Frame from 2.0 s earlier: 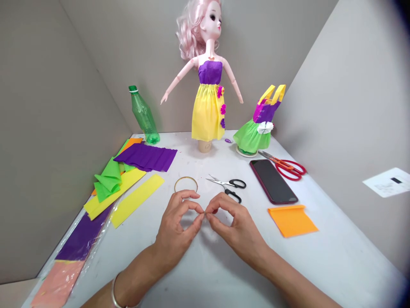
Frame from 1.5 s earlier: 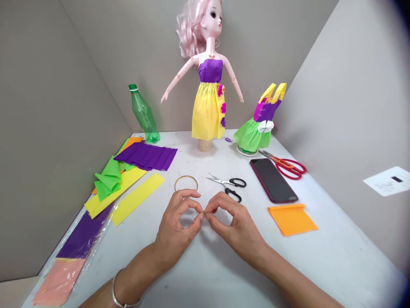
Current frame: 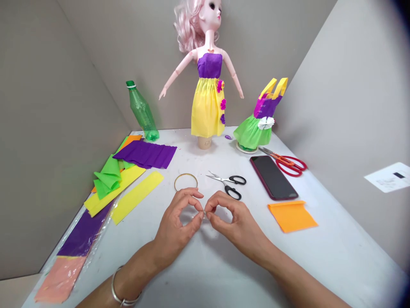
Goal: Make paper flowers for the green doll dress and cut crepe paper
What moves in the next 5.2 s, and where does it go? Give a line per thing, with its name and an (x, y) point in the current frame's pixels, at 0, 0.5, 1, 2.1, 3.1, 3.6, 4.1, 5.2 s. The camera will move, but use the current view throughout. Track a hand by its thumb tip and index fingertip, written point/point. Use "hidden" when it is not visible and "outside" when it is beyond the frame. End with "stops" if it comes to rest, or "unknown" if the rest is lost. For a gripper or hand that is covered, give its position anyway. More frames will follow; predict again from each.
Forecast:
small white paper bow: (204, 215) (205, 212) (205, 212) (205, 213) (205, 213) (205, 216) (206, 212) (206, 204)
left hand: (202, 212)/(201, 214) (199, 210)/(203, 211) (198, 210)/(202, 212) (200, 209)/(199, 213) (199, 209)/(202, 212) (202, 209)/(199, 213) (195, 203)/(195, 204) (202, 207)/(200, 210)
right hand: (211, 214)/(209, 218) (209, 211)/(209, 216) (209, 211)/(207, 214) (210, 210)/(211, 217) (208, 211)/(209, 217) (209, 210)/(211, 215) (212, 204)/(213, 207) (215, 198)/(213, 198)

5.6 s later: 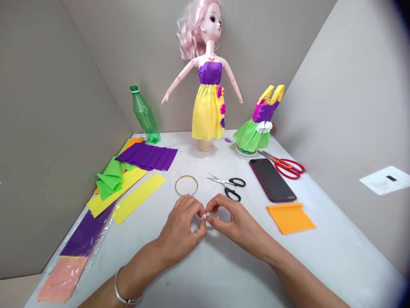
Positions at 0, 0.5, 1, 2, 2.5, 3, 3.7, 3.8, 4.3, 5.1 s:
left hand: (201, 220)/(205, 220) (200, 219)/(203, 219) (201, 213)/(203, 212) (201, 211)/(205, 212) (199, 211)/(204, 212) (203, 211)/(202, 214) (193, 200)/(196, 203) (194, 200)/(199, 208) (203, 209)/(205, 214) (203, 215)/(201, 218)
right hand: (210, 217)/(208, 216) (212, 217)/(209, 220) (212, 212)/(211, 216) (211, 211)/(210, 217) (211, 211)/(210, 217) (210, 208)/(210, 213) (214, 203)/(213, 207) (214, 202)/(213, 206) (214, 203)/(212, 206) (213, 205)/(211, 210)

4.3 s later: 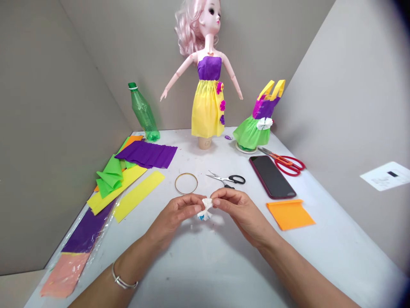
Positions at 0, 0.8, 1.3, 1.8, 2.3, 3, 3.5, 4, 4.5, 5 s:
small white paper bow: (206, 210) (205, 212) (206, 213) (205, 211) (205, 220) (204, 223) (205, 219) (205, 221) (201, 202) (203, 205)
left hand: (202, 206)/(204, 210) (203, 212)/(201, 215) (203, 214)/(205, 216) (201, 209)/(199, 213) (205, 213)/(213, 217) (203, 220)/(204, 224) (204, 217)/(214, 227) (203, 220)/(207, 227) (193, 203)/(194, 206) (191, 205)/(195, 208)
right hand: (213, 200)/(211, 202) (212, 202)/(211, 207) (212, 203)/(211, 208) (213, 202)/(212, 207) (214, 210)/(212, 215) (214, 214)/(210, 218) (216, 209)/(213, 214) (214, 211)/(211, 215) (219, 193)/(220, 197) (215, 199)/(212, 199)

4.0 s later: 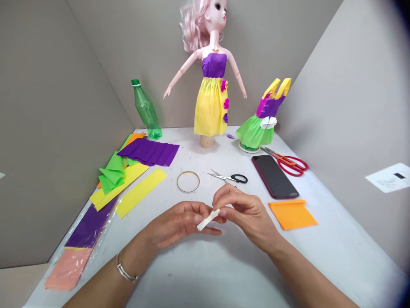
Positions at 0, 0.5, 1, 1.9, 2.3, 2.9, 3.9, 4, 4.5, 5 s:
small white paper bow: (208, 219) (203, 201) (205, 204) (211, 212) (216, 203) (279, 134) (273, 134) (272, 134) (267, 134) (265, 134)
left hand: (206, 218)/(210, 224) (195, 201)/(196, 204) (193, 203)/(197, 206) (201, 206)/(202, 208) (200, 198)/(199, 202) (199, 195)/(197, 199) (265, 136)/(252, 120) (266, 137)/(252, 120) (264, 136)/(249, 121) (264, 135)/(253, 117)
right hand: (217, 209)/(214, 213) (222, 191)/(222, 196) (217, 197)/(214, 197) (217, 200)/(214, 192) (224, 193)/(222, 184) (294, 130)/(299, 122) (285, 131)/(286, 124) (284, 131)/(285, 125) (277, 131)/(280, 125) (276, 131)/(277, 126)

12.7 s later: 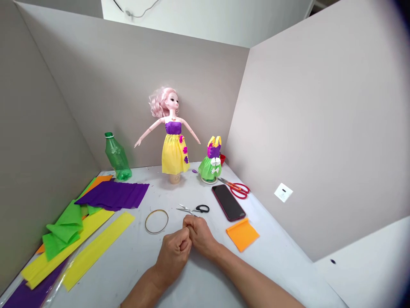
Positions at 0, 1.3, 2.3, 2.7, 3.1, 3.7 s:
red cup with black thread and bangles: (222, 159) (222, 159) (230, 159) (227, 200) (203, 238) (214, 245)
left hand: (185, 238)/(178, 248) (188, 234)/(179, 246) (191, 235)/(180, 246) (188, 225)/(184, 230) (196, 233)/(197, 228) (198, 251)/(210, 259)
right hand: (190, 229)/(188, 235) (225, 157)/(227, 155) (229, 156)/(233, 155) (228, 199)/(226, 184) (200, 249)/(200, 218) (222, 246)/(216, 238)

